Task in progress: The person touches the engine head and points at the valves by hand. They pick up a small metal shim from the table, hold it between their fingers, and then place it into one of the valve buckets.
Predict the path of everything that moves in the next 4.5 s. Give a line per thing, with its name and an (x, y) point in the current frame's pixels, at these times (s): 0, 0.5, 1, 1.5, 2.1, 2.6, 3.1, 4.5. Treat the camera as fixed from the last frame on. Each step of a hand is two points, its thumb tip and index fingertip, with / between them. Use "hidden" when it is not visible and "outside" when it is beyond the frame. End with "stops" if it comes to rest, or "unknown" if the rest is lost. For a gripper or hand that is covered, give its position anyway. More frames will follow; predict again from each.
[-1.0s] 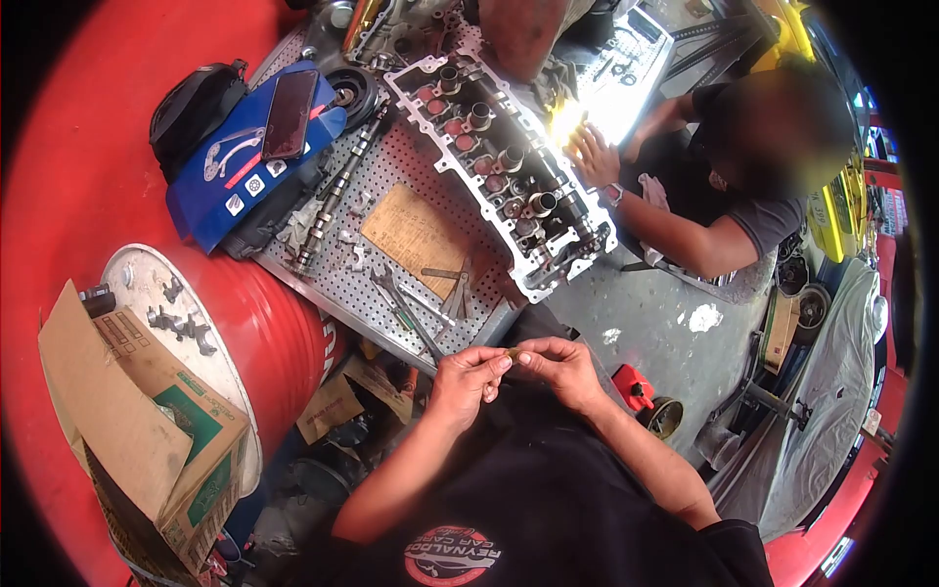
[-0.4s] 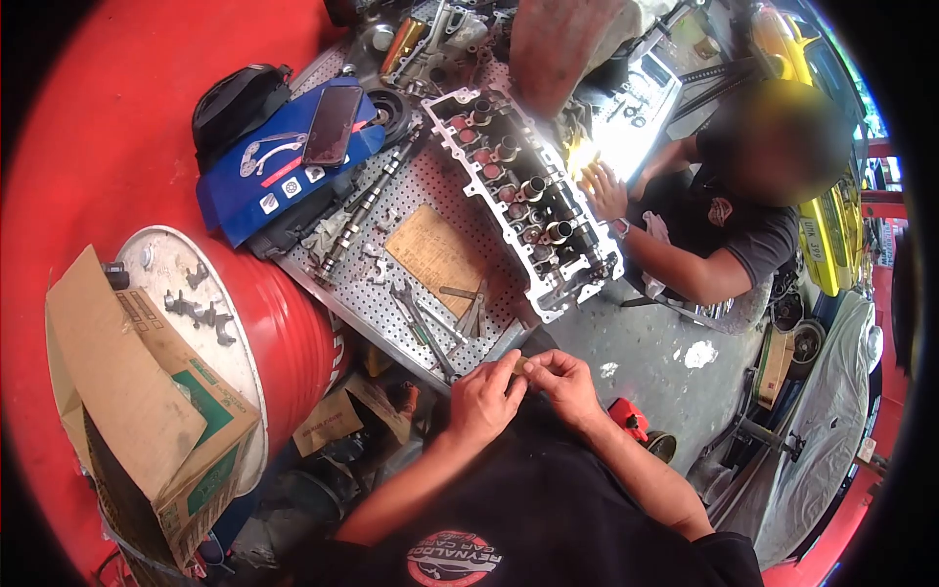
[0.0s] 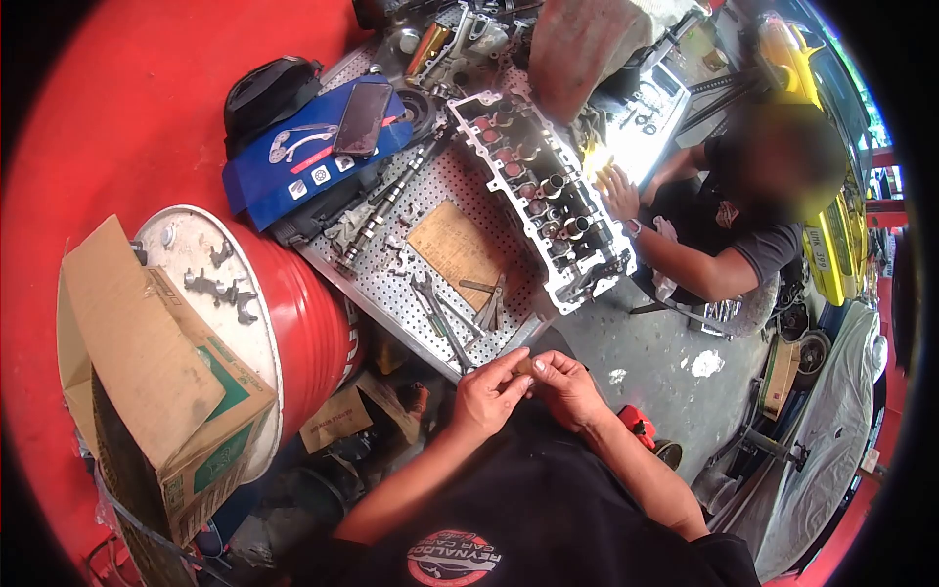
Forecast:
small round metal shim: (525, 367) (520, 337) (544, 300) (530, 286) stops
left hand: (528, 379)/(523, 348) (519, 350)/(512, 323) (539, 308)/(535, 277) (524, 290)/(522, 288) (520, 281)/(520, 281) (519, 282)/(518, 279) (519, 291)/(518, 293) (505, 292)/(503, 285)
right hand: (539, 362)/(533, 367) (530, 330)/(525, 333) (546, 300)/(541, 299) (534, 287)/(529, 285) (532, 284)/(528, 287) (532, 281)/(531, 282) (535, 285)/(534, 290) (535, 279)/(532, 282)

